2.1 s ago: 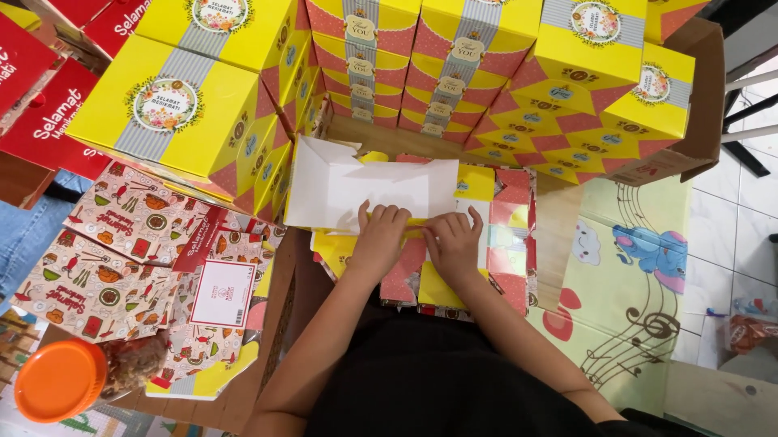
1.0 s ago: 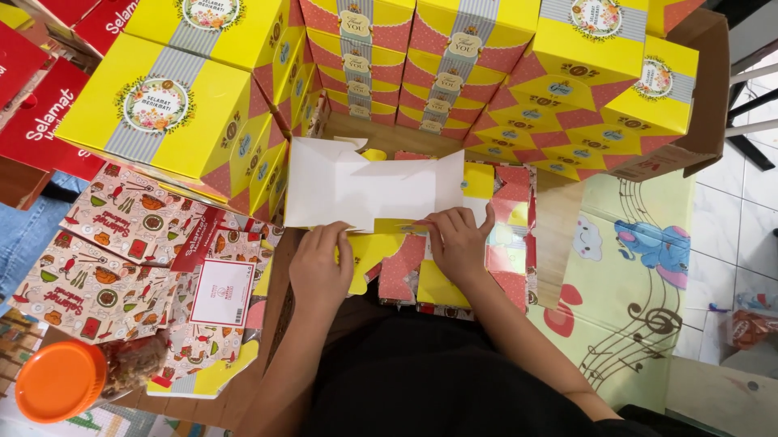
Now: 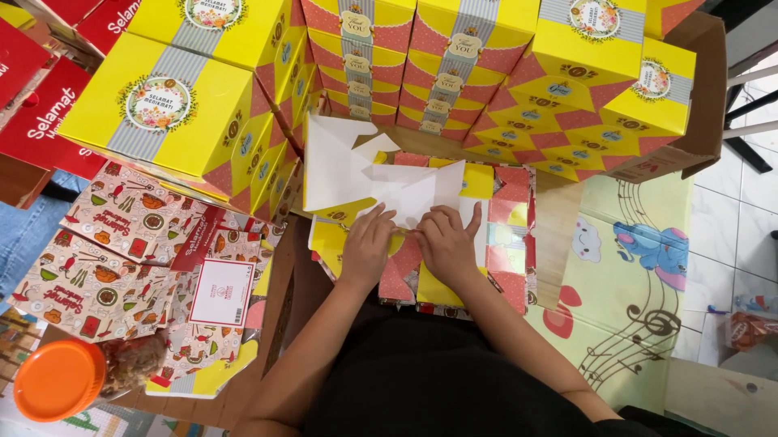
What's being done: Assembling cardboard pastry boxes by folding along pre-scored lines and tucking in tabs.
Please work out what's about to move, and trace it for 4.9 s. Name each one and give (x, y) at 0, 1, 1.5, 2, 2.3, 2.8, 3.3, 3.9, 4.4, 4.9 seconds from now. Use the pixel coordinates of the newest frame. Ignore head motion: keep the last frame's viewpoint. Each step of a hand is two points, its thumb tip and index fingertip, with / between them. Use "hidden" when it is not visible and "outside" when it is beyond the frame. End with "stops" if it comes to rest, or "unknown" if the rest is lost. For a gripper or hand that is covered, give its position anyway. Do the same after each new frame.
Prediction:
yellow and pink pastry box: (383, 182) (399, 183) (399, 183) (394, 184) (381, 199) (383, 195) (402, 176) stops
left hand: (396, 228)/(394, 225) (401, 237)/(412, 222) (402, 240)/(422, 215) (378, 228)/(390, 213) (398, 230)/(394, 211) (389, 241)/(398, 230) (348, 229)/(365, 215) (380, 226)/(379, 225) (383, 226)/(380, 220) (384, 233)/(384, 216)
right hand: (414, 231)/(419, 231) (421, 229)/(420, 230) (425, 230)/(423, 230) (429, 235)/(435, 221) (416, 241)/(406, 239) (437, 215)/(427, 201) (481, 203)/(479, 178) (424, 254)/(418, 253) (409, 223)/(408, 222) (393, 227)/(392, 227)

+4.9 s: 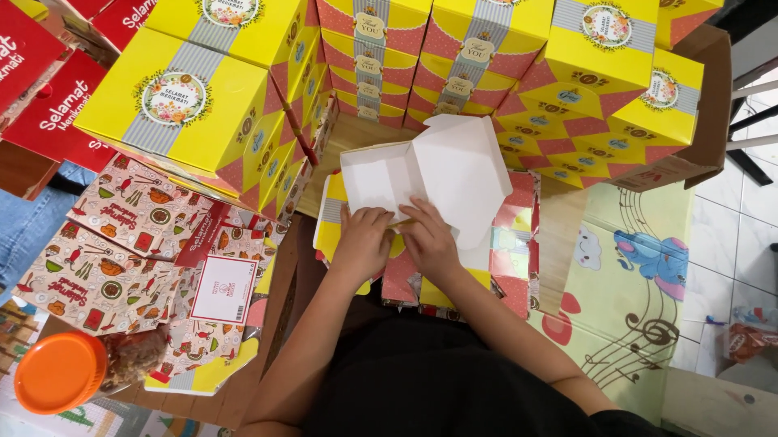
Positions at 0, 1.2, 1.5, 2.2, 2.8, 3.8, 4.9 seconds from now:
yellow and pink pastry box: (416, 180) (409, 184) (409, 183) (410, 178) (386, 213) (407, 186) (412, 206)
left hand: (391, 235)/(392, 217) (330, 269)/(343, 276) (367, 241)/(363, 238) (384, 232)/(387, 219) (358, 224)/(337, 191) (365, 200)/(359, 181) (355, 213)/(376, 191)
right hand: (400, 229)/(399, 228) (391, 226)/(391, 223) (386, 225)/(393, 224) (396, 224)/(386, 215) (432, 258)/(439, 257) (457, 202)/(450, 179) (472, 195)/(465, 178)

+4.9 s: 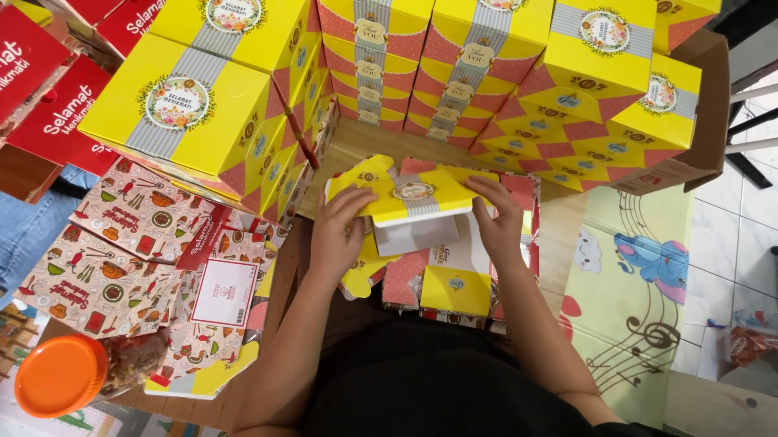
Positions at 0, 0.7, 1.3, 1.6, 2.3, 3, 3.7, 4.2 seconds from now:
left hand: (357, 216)/(378, 194) (371, 222)/(372, 188) (369, 231)/(373, 188) (360, 212)/(366, 167) (370, 232)/(372, 188) (376, 233)/(373, 192) (380, 241)/(369, 219) (377, 238)/(379, 227)
right hand: (474, 198)/(467, 181) (452, 213)/(457, 181) (446, 222)/(446, 188) (447, 219)/(448, 181) (447, 214)/(448, 183) (442, 220)/(446, 192) (454, 233)/(453, 219) (451, 230)/(448, 223)

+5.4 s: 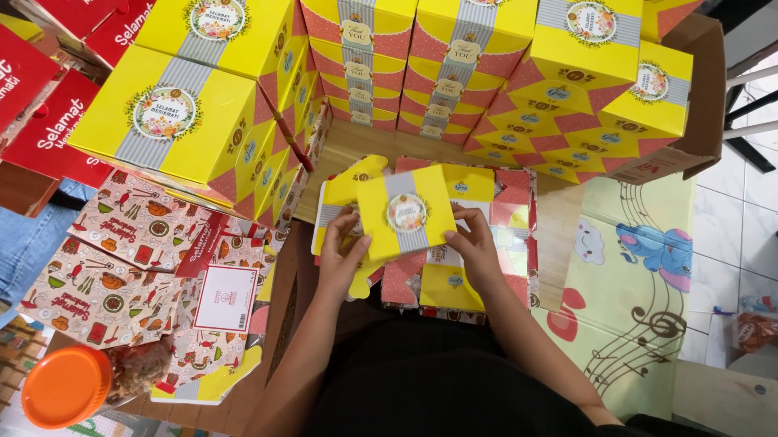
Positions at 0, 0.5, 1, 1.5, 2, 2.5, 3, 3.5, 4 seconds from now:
yellow and pink pastry box: (406, 214) (440, 210) (729, 99) (694, 75) (689, 62) stops
left hand: (369, 234)/(358, 215) (411, 237)/(391, 198) (418, 229)/(410, 199) (417, 227)/(409, 198) (417, 225)/(408, 198) (418, 227)/(409, 199) (415, 228)/(408, 200) (416, 228)/(408, 199) (417, 230)/(413, 206)
right hand: (449, 231)/(454, 219) (465, 244)/(484, 206) outside/(759, 126) (753, 105)/(754, 75) (745, 91)/(757, 61) (761, 18)/outside outside outside outside/(768, 102)

